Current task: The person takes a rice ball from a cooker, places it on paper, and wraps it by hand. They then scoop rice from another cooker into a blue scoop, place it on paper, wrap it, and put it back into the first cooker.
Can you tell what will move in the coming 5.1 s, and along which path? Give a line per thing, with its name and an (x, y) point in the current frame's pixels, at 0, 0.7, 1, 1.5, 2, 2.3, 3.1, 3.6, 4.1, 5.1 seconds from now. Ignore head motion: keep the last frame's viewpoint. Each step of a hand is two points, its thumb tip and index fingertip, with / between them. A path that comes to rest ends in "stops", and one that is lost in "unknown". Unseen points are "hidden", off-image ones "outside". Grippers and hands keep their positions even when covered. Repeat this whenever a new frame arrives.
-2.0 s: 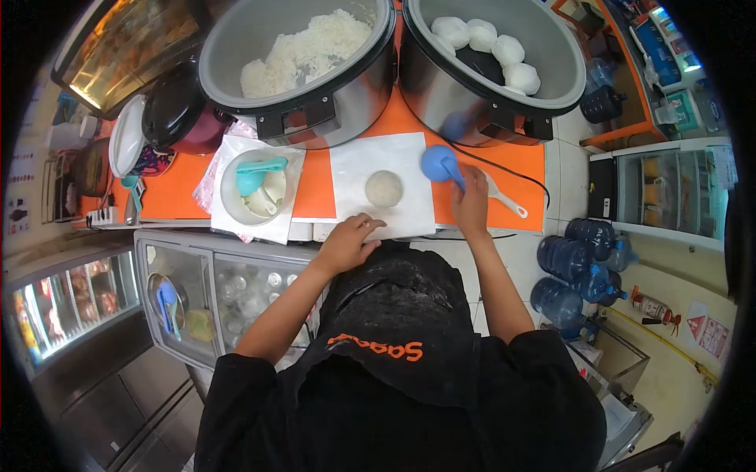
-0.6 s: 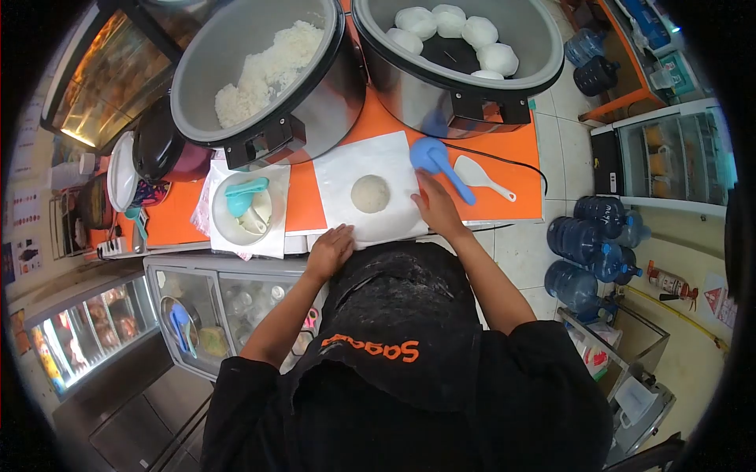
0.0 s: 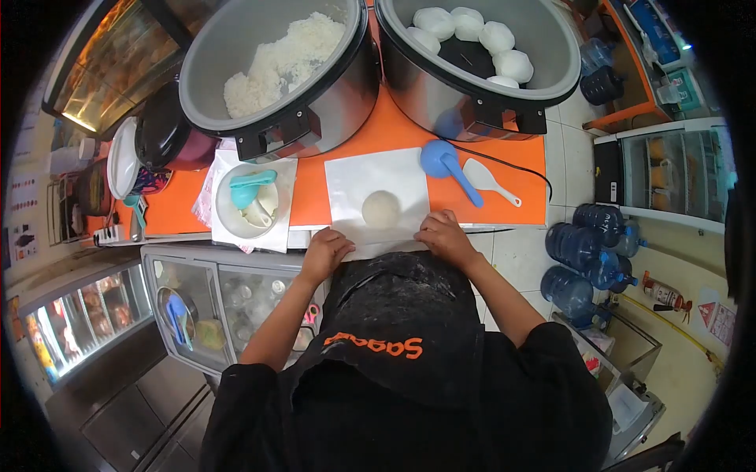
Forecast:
white wrapping paper sheet: (378, 203) (380, 199) (379, 199) (379, 196) (381, 194) (380, 193) (366, 189) (367, 203) stops
left hand: (351, 248)/(349, 244) (353, 233)/(352, 225) (350, 221)/(347, 218) (351, 214)/(346, 215) (367, 185)/(369, 169) (363, 179)/(366, 162) (336, 179)/(334, 171) (343, 212)/(346, 207) (350, 212)/(353, 201) (360, 218)/(367, 211)
right hand: (425, 240)/(419, 237) (429, 240)/(425, 231) (425, 221)/(429, 225) (394, 243)/(382, 230) (397, 243)/(385, 230) (402, 213)/(398, 194) (382, 169)/(378, 163) (408, 194)/(397, 194) (398, 232)/(382, 224) (398, 203)/(387, 195)

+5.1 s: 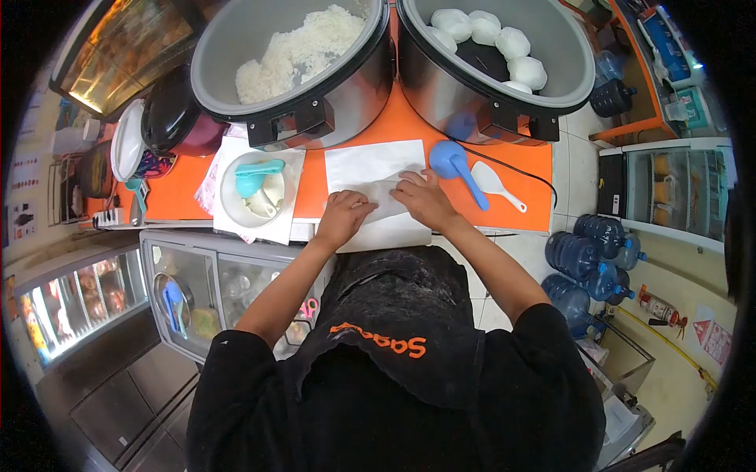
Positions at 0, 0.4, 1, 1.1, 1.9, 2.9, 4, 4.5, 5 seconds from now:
rice ball: hidden hidden (379, 201) (378, 201) (376, 196) (395, 200) (495, 52) (490, 76) (492, 70)
white wrapping paper sheet: (379, 198) (379, 200) (379, 200) (378, 200) (376, 196) (395, 200) (495, 53) (490, 77) (492, 70)
left hand: (366, 214)/(374, 207) (364, 221)/(366, 215) (363, 222)/(355, 202) (363, 217)/(354, 195) (361, 210)/(361, 183) (361, 202)/(378, 184) (382, 207)/(361, 156) (383, 203)/(360, 154) (400, 146)/(420, 122)
right hand: (405, 200)/(395, 192) (409, 218)/(401, 210) (404, 212)/(398, 192) (403, 207)/(396, 190) (395, 176)/(395, 177) (409, 177)/(383, 178) (504, 66)/(488, 42) (498, 81)/(478, 72) (515, 14)/(506, 4)

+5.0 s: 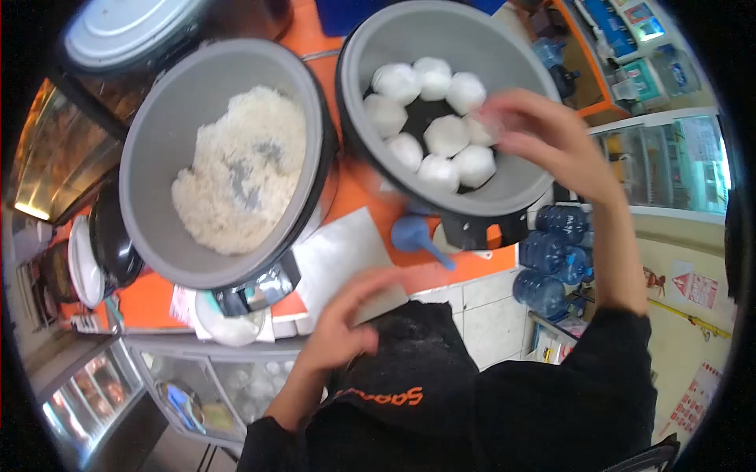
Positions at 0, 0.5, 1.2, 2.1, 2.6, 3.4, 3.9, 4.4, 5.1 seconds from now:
blue plastic scoop: (415, 236) (415, 236) (441, 252) (384, 337) (111, 207) (234, 105) (255, 114) (264, 118) (104, 173)
white rice paddle: (446, 240) (446, 240) (464, 245) (424, 271) (338, 163) (395, 204) (390, 172) (463, 80) (134, 129)
left hand: (384, 342)/(391, 276) outside outside (399, 386)/(369, 345) (121, 291)/(103, 261) (202, 135)/(203, 123) (214, 143)/(223, 117) (221, 135)/(227, 122) (126, 220)/(126, 203)
right hand: (501, 144)/(486, 114) (461, 274)/(464, 257) (459, 270)/(461, 255) (364, 379)/(350, 352) (349, 305)/(367, 280) (342, 266)/(362, 227) (322, 227)/(347, 173) (343, 134)/(364, 143) (101, 182)/(118, 182)

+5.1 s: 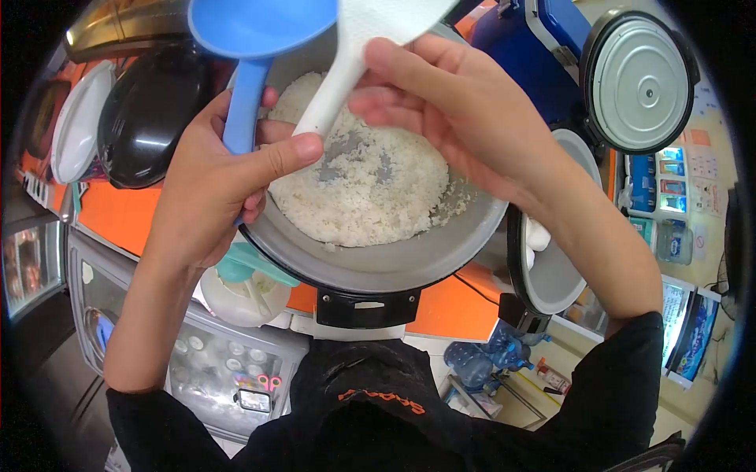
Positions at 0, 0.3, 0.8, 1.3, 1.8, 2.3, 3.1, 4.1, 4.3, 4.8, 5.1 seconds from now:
blue plastic scoop: (257, 29) (205, 44) (183, 53) (215, 41) (484, 81) (431, 116) (205, 117) (186, 128) (185, 133) (192, 142) (203, 143)
white rice paddle: (366, 29) (346, 60) (331, 70) (343, 67) (549, 153) (566, 235) (423, 221) (432, 174) (428, 178) (409, 179) (386, 117)
left hand: (313, 143)/(273, 102) (267, 174)/(235, 112) (249, 184)/(221, 118) (257, 172)/(226, 111) (484, 240)/(426, 160) (388, 123)/(370, 114) (139, 213)/(134, 176) (130, 219)/(133, 185) (130, 221)/(129, 187) (140, 218)/(146, 192) (150, 214)/(157, 189)
right hand: (363, 60)/(350, 81) (431, 197)/(432, 192) (427, 200)/(430, 194) (508, 386)/(513, 381) (515, 216)/(497, 171) (518, 273)/(537, 244) (458, 202)/(458, 202) (461, 157)/(467, 161) (458, 165)/(464, 167) (436, 166)/(443, 167) (427, 108)/(428, 110)

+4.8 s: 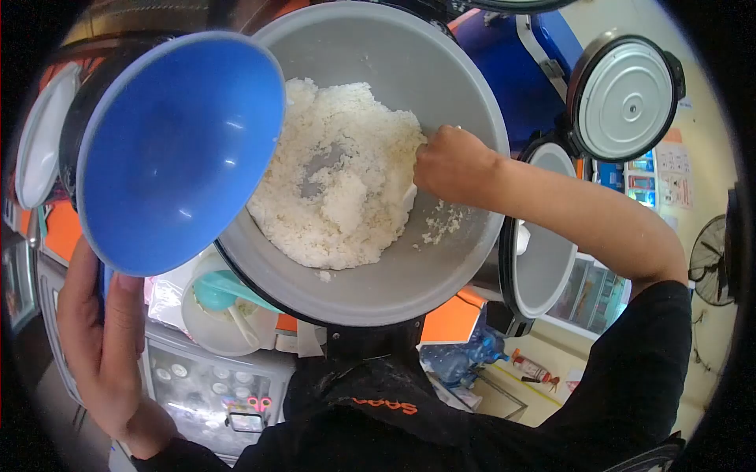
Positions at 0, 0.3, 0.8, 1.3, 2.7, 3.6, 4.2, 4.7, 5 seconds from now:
blue plastic scoop: (180, 156) (200, 160) (173, 200) (106, 282) (207, 289) (183, 296) (180, 287) (367, 51) (332, 179)
white rice paddle: (410, 192) (394, 129) (398, 122) (423, 68) (345, 178) (353, 167) (312, 157) (501, 250) (517, 295)
left hand: (120, 265)/(122, 224) (137, 265)/(139, 223) (135, 289)/(143, 255) (207, 298)/(180, 289) (291, 307)/(258, 292) (281, 311)/(235, 291) (279, 304)/(234, 283) (267, 76)/(254, 46) (303, 177)/(294, 167)
right hand: (439, 179)/(445, 180) (439, 122)/(438, 123) (419, 149)/(418, 142) (448, 96)/(445, 94) (362, 179)/(384, 181) (385, 204)/(387, 204) (361, 175)/(366, 179) (540, 293)/(532, 271) (531, 336)/(528, 319)

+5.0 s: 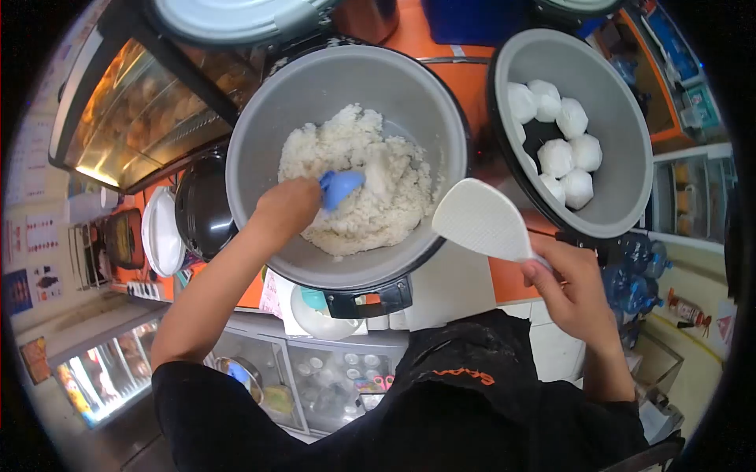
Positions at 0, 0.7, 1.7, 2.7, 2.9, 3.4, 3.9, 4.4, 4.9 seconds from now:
blue plastic scoop: (339, 188) (372, 223) (293, 206) (256, 222) (256, 219) (265, 211) (268, 254) (445, 344) (519, 289)
white rice paddle: (487, 224) (497, 219) (322, 152) (293, 167) (288, 165) (299, 126) (323, 111) (359, 180) (359, 180)
left hand: (314, 197)/(310, 192) (338, 222)/(340, 215) (289, 245)/(299, 241) (268, 255)/(273, 256) (269, 250)/(274, 252) (277, 252)/(282, 251) (283, 299)/(289, 290) (447, 380)/(450, 381) (485, 317)/(479, 292)
right hand: (528, 270)/(520, 249) (525, 262)/(522, 237) (375, 202)/(336, 160) (338, 238)/(291, 198) (337, 232)/(286, 197) (348, 178)/(304, 144) (370, 185)/(347, 153) (476, 341)/(458, 319) (529, 294)/(523, 269)

